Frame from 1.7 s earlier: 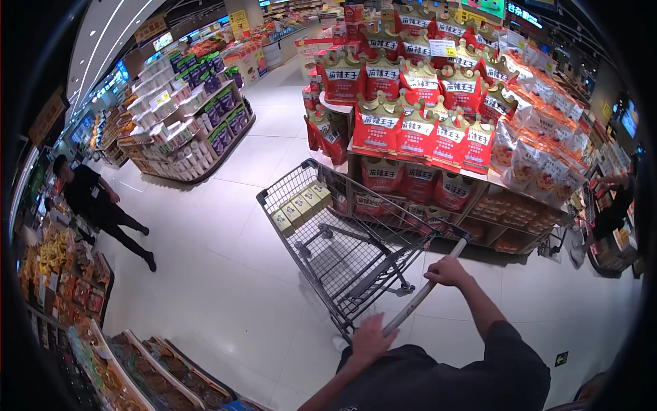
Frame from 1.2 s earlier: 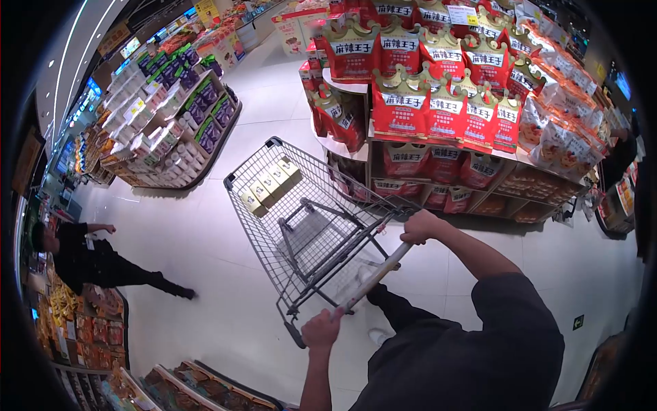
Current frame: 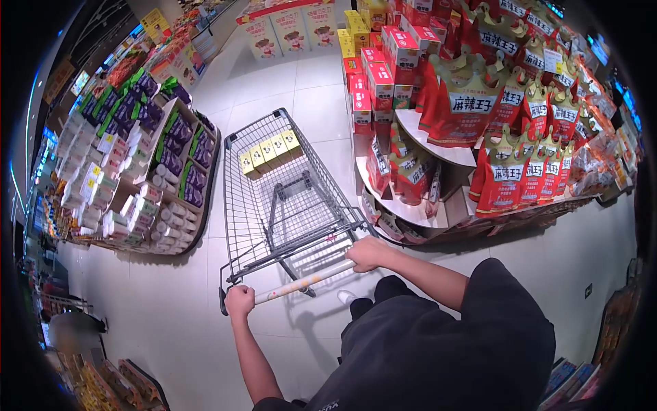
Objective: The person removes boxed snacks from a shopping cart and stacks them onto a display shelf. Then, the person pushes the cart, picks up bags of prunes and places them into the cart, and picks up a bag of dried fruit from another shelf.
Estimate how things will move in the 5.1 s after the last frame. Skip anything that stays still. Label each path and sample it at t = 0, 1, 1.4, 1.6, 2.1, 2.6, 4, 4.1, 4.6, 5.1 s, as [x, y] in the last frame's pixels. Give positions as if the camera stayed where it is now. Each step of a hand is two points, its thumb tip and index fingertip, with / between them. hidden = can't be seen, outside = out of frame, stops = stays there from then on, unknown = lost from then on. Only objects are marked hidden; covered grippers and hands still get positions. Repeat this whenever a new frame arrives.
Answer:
metal shopping cart: [287, 206] [232, 104] [225, 87] [223, 80] [240, 89] [250, 84] [279, 39] [281, 39] [292, 30] [298, 28]
yellow snack box with green trim: [246, 163] [246, 163] [246, 163] [246, 163] [246, 163] [246, 163] [246, 163] [246, 163] [246, 163] [316, 42]
left hand: [251, 292]/[249, 298] [206, 143]/[205, 152] [195, 122]/[193, 126] [188, 114]/[176, 110] [192, 113]/[181, 110] [197, 98]/[189, 95] [273, 49]/[271, 55] [273, 51]/[272, 56] [300, 42]/[300, 43] [314, 45]/[313, 44]
right hand: [359, 267]/[360, 260] [262, 149]/[266, 146] [227, 128]/[233, 126] [213, 118]/[213, 116] [262, 88]/[261, 88] [270, 79]/[270, 78] [291, 48]/[285, 45] [293, 47]/[287, 45] [310, 43]/[308, 39] [313, 37]/[311, 37]

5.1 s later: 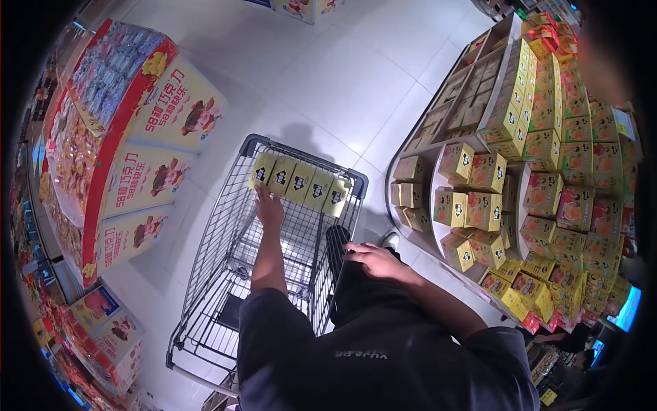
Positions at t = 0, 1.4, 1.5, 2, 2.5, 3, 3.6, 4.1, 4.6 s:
metal shopping cart: [269, 267] [298, 242] [298, 242] [298, 242] [298, 242] [310, 235] [278, 220] [285, 216] [309, 163]
yellow snack box with green trim: [262, 173] [253, 218] [273, 215] [422, 201] [456, 217] [512, 176] [517, 176] [521, 174] [525, 152]
left hand: [276, 193]/[262, 184] [246, 233]/[237, 225] [265, 233]/[247, 216] [417, 202]/[399, 163] [435, 214]/[435, 184] [372, 223]/[353, 194] [338, 207]/[324, 184] [357, 208]/[359, 183] [384, 163]/[375, 146]
right hand: [367, 264]/[347, 256] [343, 248]/[333, 232] [341, 249]/[335, 211] [451, 226]/[451, 211] [473, 242]/[484, 225] [512, 191]/[522, 201] [519, 191]/[539, 201] [524, 191]/[540, 195] [530, 170]/[544, 174]

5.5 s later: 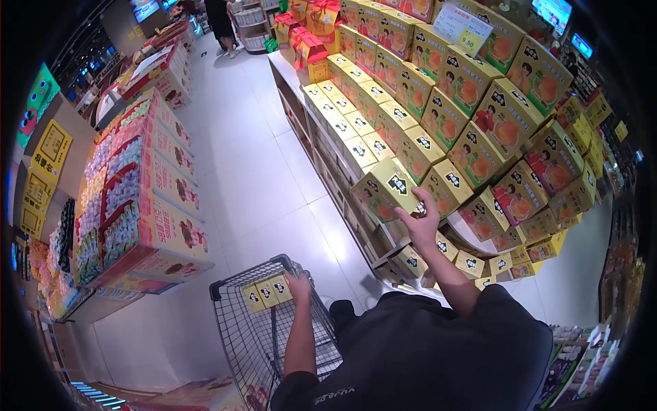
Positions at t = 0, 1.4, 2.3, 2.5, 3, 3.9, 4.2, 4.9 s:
metal shopping cart: [272, 334] [220, 196] [213, 184] [212, 181] [222, 173] [231, 173] [226, 148] [230, 166]
yellow snack box with green trim: [388, 191] [339, 47] stops
yellow snack box with red trim: [253, 298] [253, 298] [253, 298] [253, 298] [269, 157] [244, 139] [256, 133] [333, 81]
left hand: [301, 275]/[282, 269] [268, 174]/[266, 173] [249, 166]/[245, 164] [250, 164]/[245, 158] [262, 156]/[262, 150] [235, 143]/[229, 138] [242, 129]/[243, 126] [285, 177]/[285, 175]
right hand: [398, 210]/[412, 190] [338, 50]/[344, 37] [274, 173]/[272, 174] [275, 171]/[270, 172] [278, 172]/[276, 173] [280, 174]/[281, 170] [262, 133]/[272, 128] [342, 89]/[355, 86]

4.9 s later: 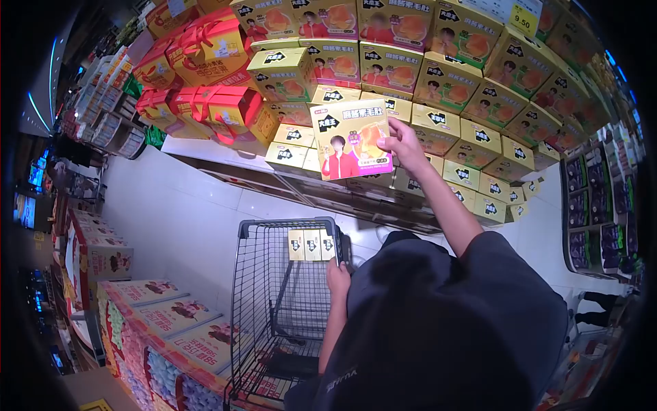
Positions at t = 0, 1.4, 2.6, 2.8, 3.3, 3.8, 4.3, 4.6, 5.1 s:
metal shopping cart: [282, 308] [281, 314] [267, 317] [270, 314] [281, 303] [297, 312] [301, 344] [297, 341] [298, 310]
yellow snack box with red trim: [352, 139] [327, 75] stops
yellow snack box with red trim: [297, 245] [297, 245] [297, 245] [297, 245] [297, 245] [297, 245] [297, 245] [297, 245] [265, 235]
left hand: [344, 263]/[337, 259] [340, 259]/[336, 260] [328, 334]/[336, 339] [332, 325]/[335, 326] [344, 384]/[341, 377] [371, 361]/[363, 360] [389, 361]/[370, 365] [370, 379]/[353, 393] [357, 379]/[353, 384]
right hand: [378, 143]/[373, 120] [349, 94]/[371, 68] [310, 250]/[310, 245] [310, 282]/[301, 270] [366, 328]/[353, 316] [368, 342]/[357, 325] [380, 336]/[367, 331] [305, 283]/[298, 272] [267, 248]/[249, 225]

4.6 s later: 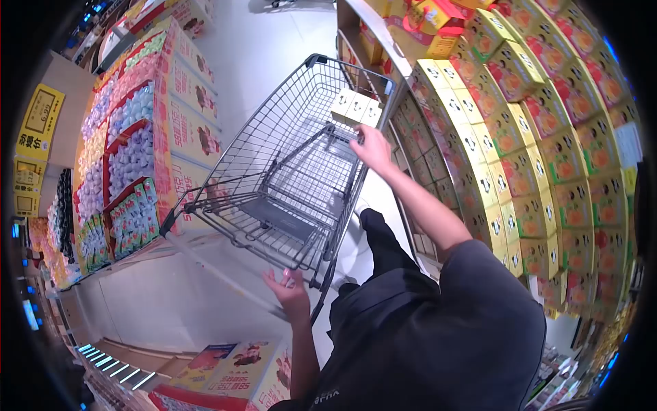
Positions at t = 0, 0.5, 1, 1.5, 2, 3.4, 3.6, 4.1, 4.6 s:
metal shopping cart: [287, 175] [299, 169] [293, 167] [311, 126] [310, 132] [305, 176] [309, 175] [304, 175] [301, 172]
yellow snack box with red trim: [343, 103] [340, 104] [317, 90] [358, 120] [510, 118] [537, 114] stops
yellow snack box with red trim: [357, 108] [357, 108] [357, 108] [357, 108] [357, 108] [357, 108] [357, 108] [368, 142] [342, 139]
left hand: [296, 273]/[266, 270] [281, 265]/[271, 266] [269, 248]/[256, 258] [325, 147]/[327, 143] [368, 160]/[348, 141] [359, 219]/[353, 214] [364, 223]/[353, 222] [366, 224]/[356, 221] [305, 189]/[326, 185]
right hand: [354, 143]/[359, 132] [333, 111]/[341, 87] [326, 97]/[323, 72] [386, 141]/[358, 82] [519, 132]/[533, 106] [371, 140]/[375, 133] [369, 145]/[377, 139] [361, 154]/[369, 122] [369, 153]/[336, 108]

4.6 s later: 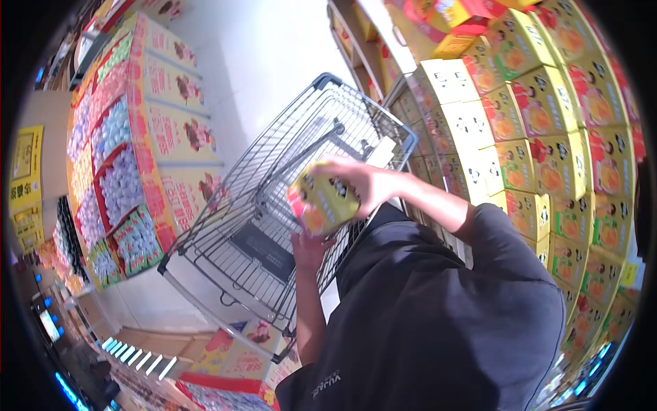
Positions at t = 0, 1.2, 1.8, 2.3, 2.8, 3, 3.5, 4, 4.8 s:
metal shopping cart: [287, 211] [294, 187] [298, 203] [294, 218] [300, 208] [298, 208] [287, 226] [328, 238] [295, 187]
yellow snack box with red trim: [324, 198] [565, 228] [561, 223] stops
yellow snack box: [382, 153] [382, 153] [382, 153] [382, 153] [394, 173] [395, 171] [352, 197] [468, 309] [562, 287]
left hand: [292, 231]/[314, 218] [354, 204]/[351, 188] [363, 233]/[364, 216] [372, 248]/[372, 233] [372, 248]/[374, 234] [374, 248]/[375, 233] [331, 234]/[338, 222] [382, 268]/[381, 253] [227, 308]/[219, 300]
right hand: [353, 219]/[314, 169] [562, 248]/[584, 234] [430, 215]/[431, 211] [372, 179]/[393, 166] [382, 168]/[412, 176] [382, 169]/[412, 170] [374, 185]/[366, 166] [456, 304]/[481, 261] [556, 279]/[576, 275]

